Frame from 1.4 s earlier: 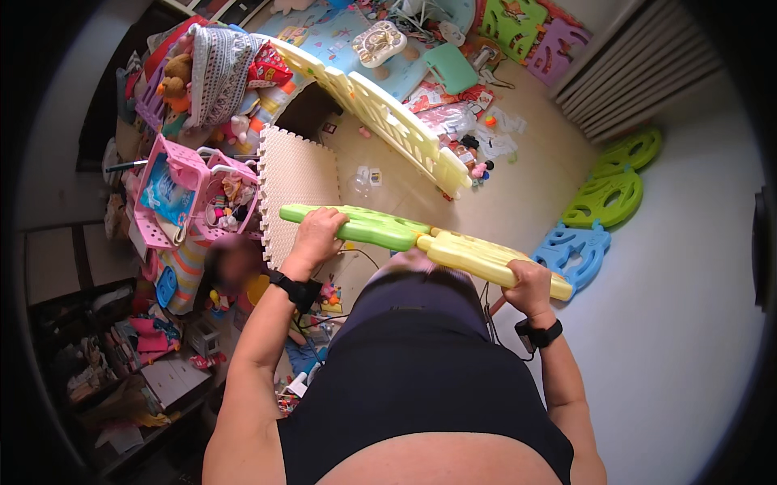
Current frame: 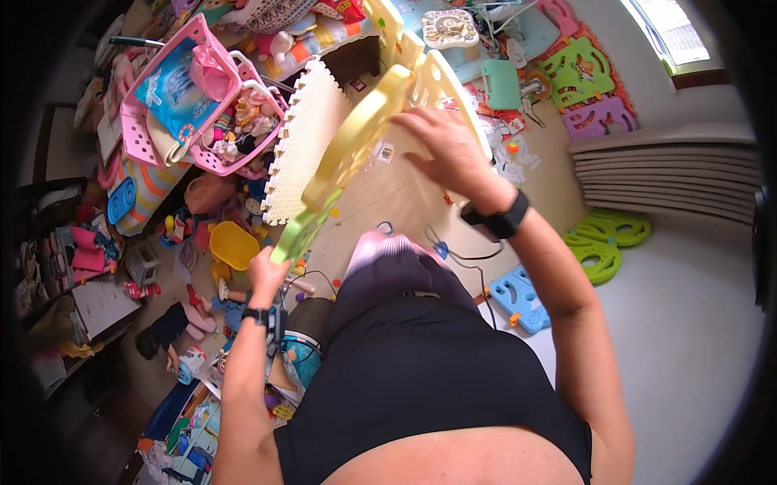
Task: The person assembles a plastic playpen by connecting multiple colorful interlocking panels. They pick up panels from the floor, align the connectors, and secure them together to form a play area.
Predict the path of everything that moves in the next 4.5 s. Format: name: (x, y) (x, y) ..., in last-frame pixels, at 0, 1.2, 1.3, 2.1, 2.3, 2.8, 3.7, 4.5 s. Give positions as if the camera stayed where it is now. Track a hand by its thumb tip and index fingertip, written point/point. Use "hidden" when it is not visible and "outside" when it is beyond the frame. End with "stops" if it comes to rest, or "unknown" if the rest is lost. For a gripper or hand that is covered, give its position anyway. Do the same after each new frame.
joined green and yellow playpen panels: (325, 204) (323, 163) (325, 164) (351, 208) (348, 220) (334, 249) (435, 264) (473, 257)
left hand: (288, 259)/(277, 258) (297, 214)/(288, 212) (293, 222)/(284, 218) (295, 275)/(286, 267) (296, 283)/(288, 274) (281, 294)/(273, 285) (382, 263)/(384, 257) outside
right hand: (412, 156)/(398, 123) (540, 209)/(540, 197) (539, 206)/(540, 194) (547, 223)/(550, 213) (555, 255)/(558, 246) (536, 259)/(542, 239) (479, 305)/(486, 300) (497, 310)/(501, 309)

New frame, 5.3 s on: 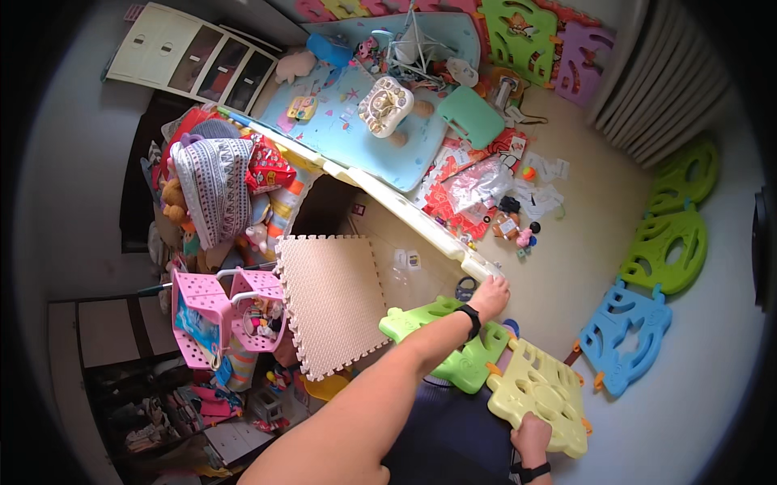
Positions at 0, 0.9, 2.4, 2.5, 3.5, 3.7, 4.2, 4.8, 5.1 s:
joined green and yellow playpen panels: (495, 370) (500, 331) (516, 330) (521, 334) (721, 152) (693, 160) (678, 187) (669, 158) (669, 158)
cream-white playpen fence section: (395, 204) (377, 199) (397, 197) stops
left hand: (501, 302)/(500, 297) (484, 278)/(482, 277) (340, 137)/(356, 135) (332, 132)/(349, 130) (397, 134)/(394, 122) (402, 156)/(396, 141) (400, 177)/(393, 167) (473, 337)/(457, 334) (534, 317)/(538, 326)
right hand: (519, 431)/(526, 427) (510, 420)/(521, 416) outside/(601, 477) outside/(604, 481) (683, 291)/(684, 284) (658, 260)/(660, 261) (658, 266)/(658, 269) (669, 210)/(670, 197) (636, 129)/(632, 121)

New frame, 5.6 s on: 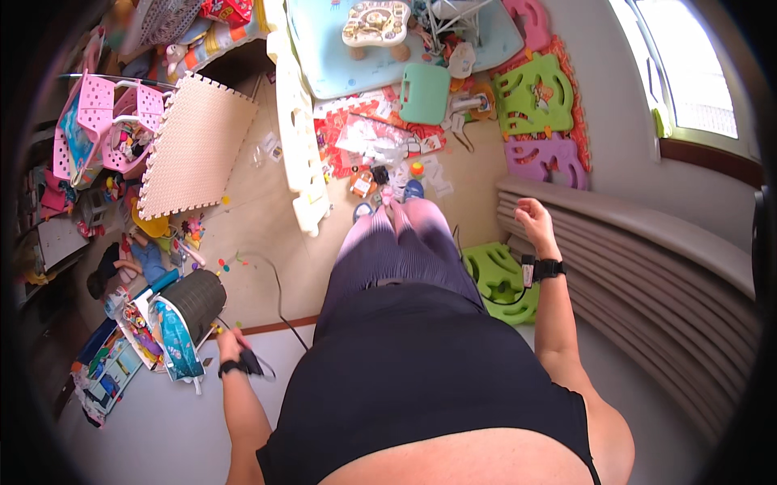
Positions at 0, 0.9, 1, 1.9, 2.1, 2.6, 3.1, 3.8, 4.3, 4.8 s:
cream-white playpen fence section: (295, 115) (295, 115) (295, 115) (295, 115) (295, 115) (295, 115) (295, 115) (295, 115) (295, 115) outside
light blue patterned play mat: (352, 42) (352, 42) (352, 42) (352, 42) (352, 42) (352, 42) (352, 42) (352, 42) (352, 42) outside
left hand: (232, 327)/(237, 328) (300, 19)/(298, 20) outside outside outside unknown
right hand: (516, 210)/(517, 202) (490, 15)/(489, 11) outside outside outside outside unknown

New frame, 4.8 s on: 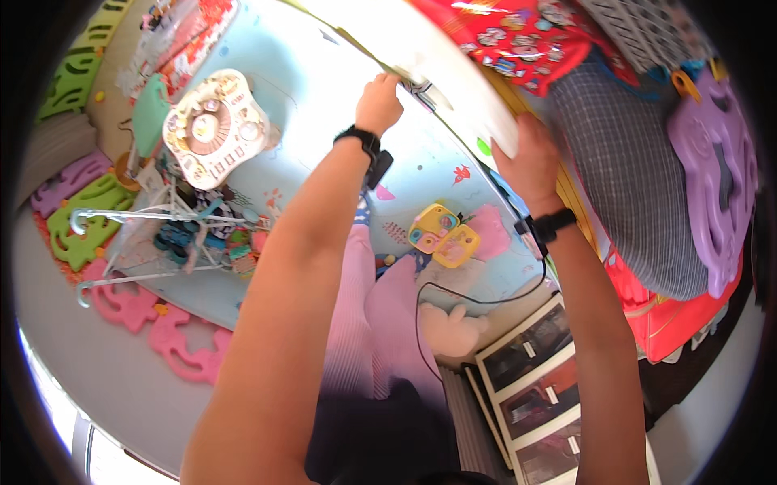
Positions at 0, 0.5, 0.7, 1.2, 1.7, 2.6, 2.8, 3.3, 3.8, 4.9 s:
cream-white playpen fence section: (437, 61) (434, 61) (432, 54) (431, 54) (440, 59) (447, 59) (453, 60) (451, 60) (457, 63) (521, 178)
light blue patterned play mat: (322, 133) (318, 167) (338, 166) stops
striped ribbon: (420, 91) (420, 91) (417, 92) (407, 94) (416, 92) (399, 98) (412, 95) (413, 95) (402, 100) (413, 106)
left hand: (392, 94)/(400, 80) (385, 116)/(382, 124) (414, 84)/(420, 92) (390, 132)/(376, 125) (412, 99)/(413, 96) (431, 140)/(419, 156) (350, 193)/(345, 196) (442, 119)/(440, 112) (411, 104)/(408, 91) (441, 223)/(446, 200)
right hand: (496, 141)/(515, 126) (509, 149)/(526, 139) (505, 145)/(523, 133) (503, 147)/(524, 136) (503, 145)/(525, 134) (511, 144)/(528, 122) (512, 147)/(529, 127) (505, 143)/(524, 126) (505, 142)/(523, 125) (510, 166)/(527, 137)

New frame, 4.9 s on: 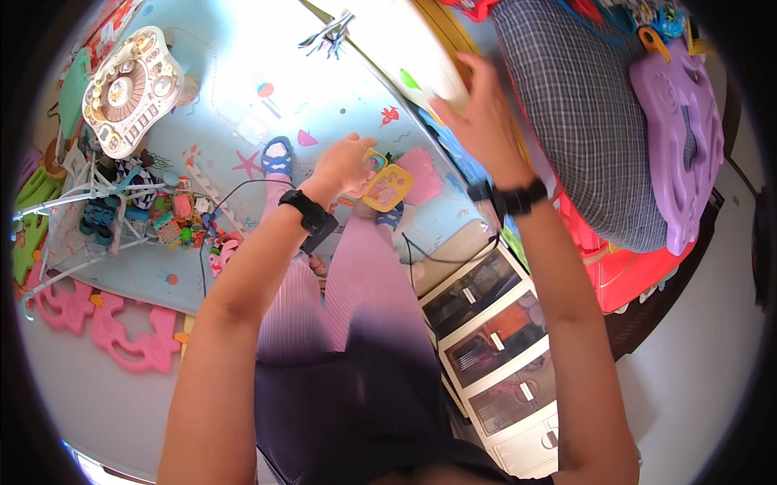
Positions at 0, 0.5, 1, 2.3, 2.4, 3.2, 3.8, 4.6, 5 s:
blue playpen panel: (459, 152) (480, 158) (483, 162) (502, 158) stops
light blue patterned play mat: (261, 115) (261, 115) (269, 144) (288, 131) stops
white string: hidden hidden (446, 147) (435, 166) (434, 169) (447, 162) stops
left hand: (365, 163)/(371, 138) (423, 184)/(428, 164) (374, 178)/(372, 178) (441, 205)/(441, 207) (427, 202)/(428, 203) (442, 168)/(436, 174) (438, 183)/(433, 183) (443, 163)/(448, 174) (444, 177)/(436, 188)
right hand: (441, 96)/(463, 65) (509, 211)/(522, 200) (516, 221)/(528, 218) (533, 221)/(551, 205) (531, 221)/(549, 206) (521, 221)/(534, 215) stops

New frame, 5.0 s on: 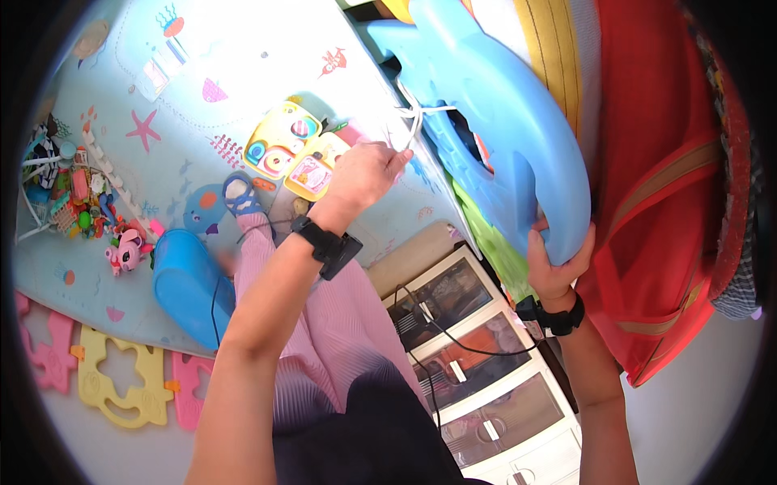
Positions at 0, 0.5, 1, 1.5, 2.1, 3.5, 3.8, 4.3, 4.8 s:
blue playpen panel: (498, 127) (497, 124) (496, 125) (498, 153) stops
white string: (415, 113) (406, 114) (403, 102) (406, 96) (412, 122) (400, 106) (410, 99) (405, 120) (405, 116)
left hand: (402, 146)/(388, 164) (412, 128)/(397, 145) (331, 110)/(343, 124) (347, 53)/(365, 62) (350, 98)/(350, 106) (354, 119)/(349, 114) (400, 91)/(402, 83) (401, 127)/(401, 124) (399, 107)/(398, 102)
right hand: (530, 233)/(556, 219) (529, 233)/(557, 220) (532, 233)/(560, 220) (387, 134)/(414, 126) (419, 123)/(413, 124) (398, 111)/(400, 104) (412, 97)/(404, 98) (407, 111)/(407, 114) (408, 116)/(408, 115)

